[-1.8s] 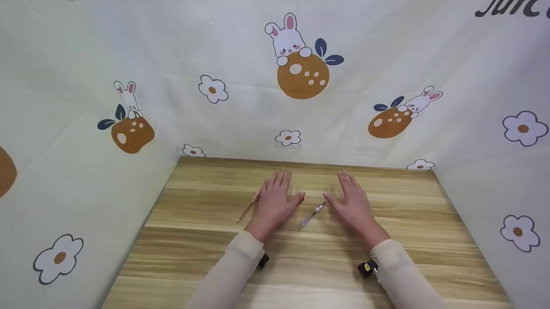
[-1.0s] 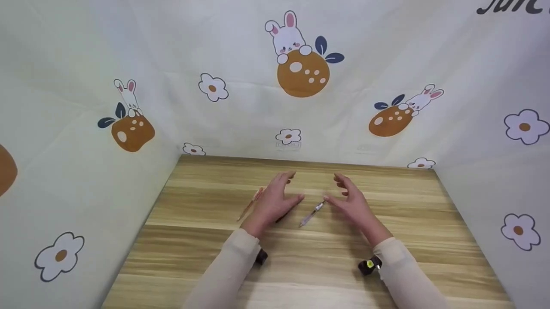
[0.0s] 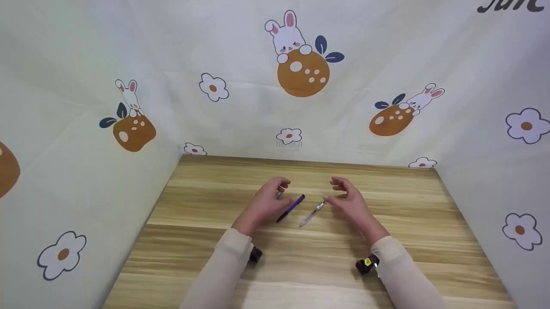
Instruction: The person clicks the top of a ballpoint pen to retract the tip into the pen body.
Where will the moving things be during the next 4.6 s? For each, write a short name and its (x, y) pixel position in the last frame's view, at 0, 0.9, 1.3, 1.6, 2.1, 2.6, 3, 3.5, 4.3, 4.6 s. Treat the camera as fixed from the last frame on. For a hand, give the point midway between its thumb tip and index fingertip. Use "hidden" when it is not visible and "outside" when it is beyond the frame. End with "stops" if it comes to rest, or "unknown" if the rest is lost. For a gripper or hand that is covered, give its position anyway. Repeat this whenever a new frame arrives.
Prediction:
left hand: (288, 194) (273, 192) (267, 193) (262, 194) (256, 198) (252, 200) (248, 204) stops
right hand: (325, 190) (315, 188) (310, 187) (305, 187) (298, 186) (294, 186) (290, 187) (282, 188) stops

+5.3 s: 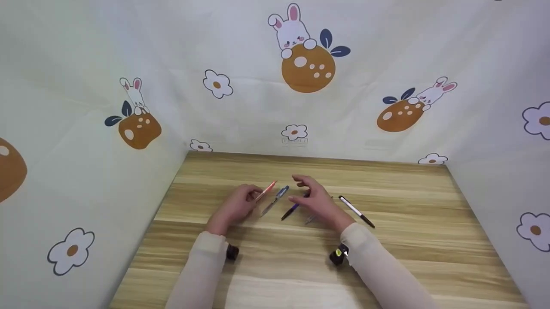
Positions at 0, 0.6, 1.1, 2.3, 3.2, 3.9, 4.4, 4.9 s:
orange ballpoint pen: (262, 195) (272, 191) (283, 188) (303, 190) (314, 191) (316, 192) stops
left hand: (255, 201) (267, 197) (276, 198) (298, 201) (309, 203) stops
right hand: (288, 189) (292, 186) (299, 182) (308, 176) (311, 176) stops

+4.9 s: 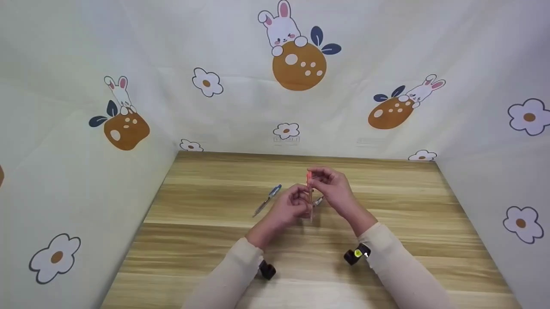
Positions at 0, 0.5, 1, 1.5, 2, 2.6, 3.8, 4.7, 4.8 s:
orange ballpoint pen: (310, 193) (310, 192) (308, 191) (305, 191) (299, 190) (289, 188) (271, 188) (258, 189) (257, 190)
left hand: (306, 203) (306, 204) (304, 204) (301, 204) (296, 201) (285, 200) (266, 197) (252, 196) (251, 196)
right hand: (304, 178) (305, 177) (305, 178) (306, 177) (307, 179) (306, 180) (302, 182) (293, 181) (292, 181)

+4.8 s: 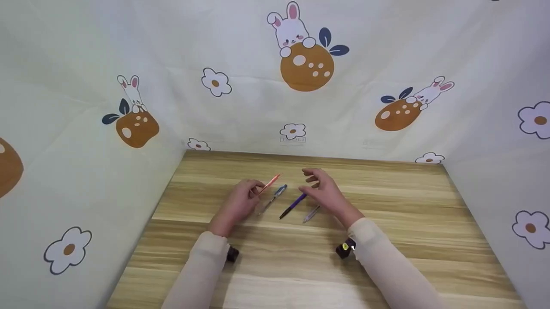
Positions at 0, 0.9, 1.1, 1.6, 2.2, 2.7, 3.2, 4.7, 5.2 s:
left hand: (257, 195) (251, 196) (251, 196) (254, 196) (254, 196) (252, 196) (258, 195) (269, 205) (269, 205)
right hand: (298, 181) (291, 183) (290, 183) (290, 185) (291, 187) (293, 187) (295, 188) (300, 193) (300, 194)

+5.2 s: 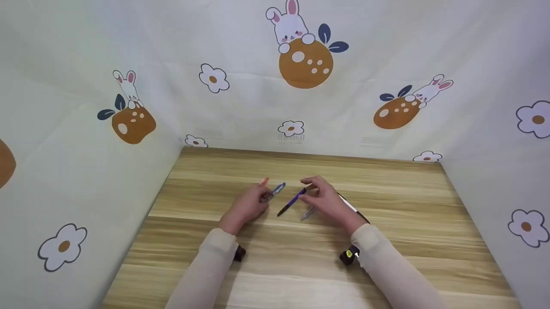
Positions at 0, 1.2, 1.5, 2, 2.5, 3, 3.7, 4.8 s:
clear pen with light blue top: (272, 196) (275, 196) (282, 189) (292, 185) (300, 186) (308, 190) (310, 189) (313, 190)
left hand: (266, 202) (268, 201) (274, 196) (286, 192) (296, 194) (303, 198) (307, 201) (309, 203)
right hand: (298, 191) (299, 193) (303, 187) (304, 184) (306, 179) (311, 175) stops

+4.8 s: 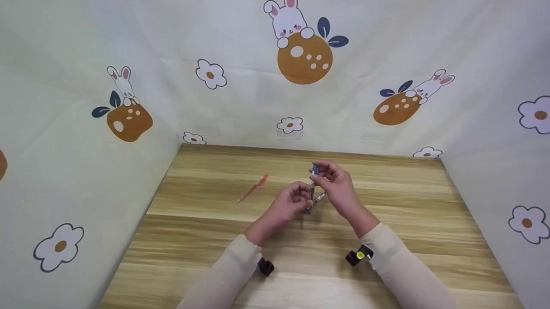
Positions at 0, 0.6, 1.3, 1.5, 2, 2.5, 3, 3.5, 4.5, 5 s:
clear pen with light blue top: (312, 187) (312, 189) (313, 189) (313, 189) (314, 188) (313, 188) (309, 188) (304, 188) (292, 189) (286, 188)
left hand: (309, 200) (309, 200) (310, 200) (310, 199) (311, 200) (310, 200) (306, 200) (299, 200) (284, 199) (277, 198)

